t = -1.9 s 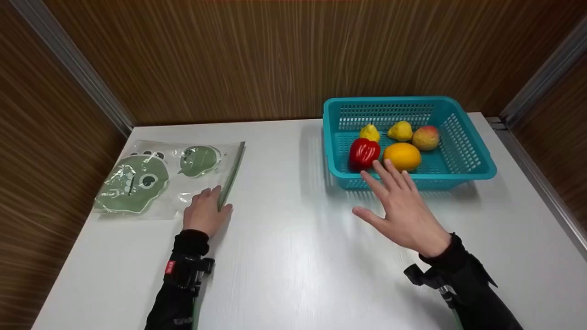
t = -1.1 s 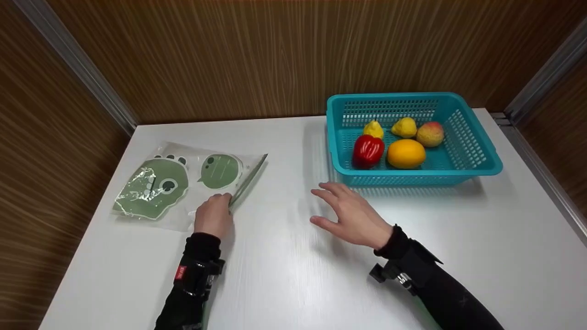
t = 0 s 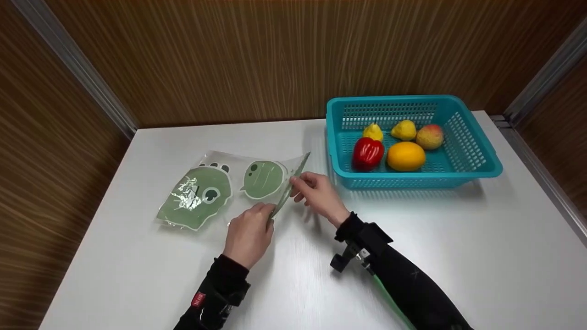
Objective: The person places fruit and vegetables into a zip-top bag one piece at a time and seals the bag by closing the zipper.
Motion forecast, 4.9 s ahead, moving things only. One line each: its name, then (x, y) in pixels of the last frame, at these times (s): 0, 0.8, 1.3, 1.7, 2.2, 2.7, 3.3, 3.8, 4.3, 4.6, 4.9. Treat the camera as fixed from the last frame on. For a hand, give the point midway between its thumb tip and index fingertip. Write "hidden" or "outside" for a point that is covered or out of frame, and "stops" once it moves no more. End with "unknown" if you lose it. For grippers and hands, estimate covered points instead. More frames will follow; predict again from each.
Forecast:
zip-top bag with green cartoon print: (233, 189) (238, 191) (237, 186) (240, 187) (239, 182) (232, 178) (236, 181) stops
left hand: (279, 213) (283, 211) (270, 200) (266, 204) (245, 193) (211, 180) (244, 188) (252, 192) (252, 192) (250, 192) (248, 192)
right hand: (296, 181) (294, 182) (294, 189) (295, 194) (295, 198) (294, 208) (290, 205) (297, 206) (292, 205) (299, 198) (313, 193)

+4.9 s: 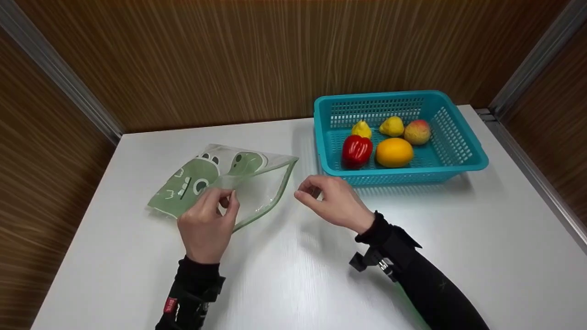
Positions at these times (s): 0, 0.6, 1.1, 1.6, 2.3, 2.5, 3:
right hand: (302, 193) (330, 189) (377, 153) (399, 142) (392, 148) (390, 152) (389, 158)

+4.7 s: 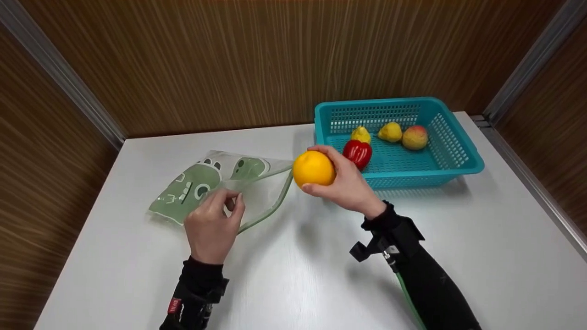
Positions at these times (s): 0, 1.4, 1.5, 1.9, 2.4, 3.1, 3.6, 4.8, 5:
orange: (314, 171) (273, 211) (271, 213) (264, 210) (260, 212) (258, 206) stops
left hand: (242, 197) (258, 199) (258, 198) (258, 199) (257, 198) stops
right hand: (311, 165) (273, 207) (271, 210) (264, 208) (260, 207) (261, 204) (273, 220) (343, 153) (355, 146)

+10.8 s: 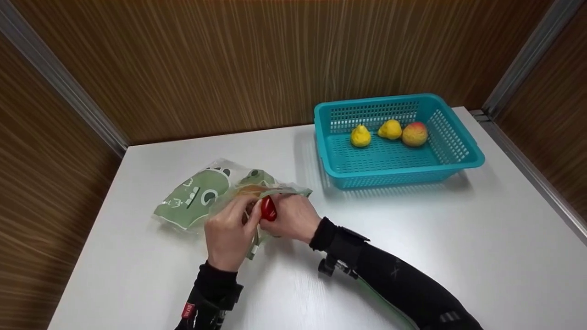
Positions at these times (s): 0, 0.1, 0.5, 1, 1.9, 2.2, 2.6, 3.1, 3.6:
right hand: (269, 210) (266, 208) (255, 197) (265, 199) (280, 209) (296, 198) (309, 186) (335, 174) (367, 133)

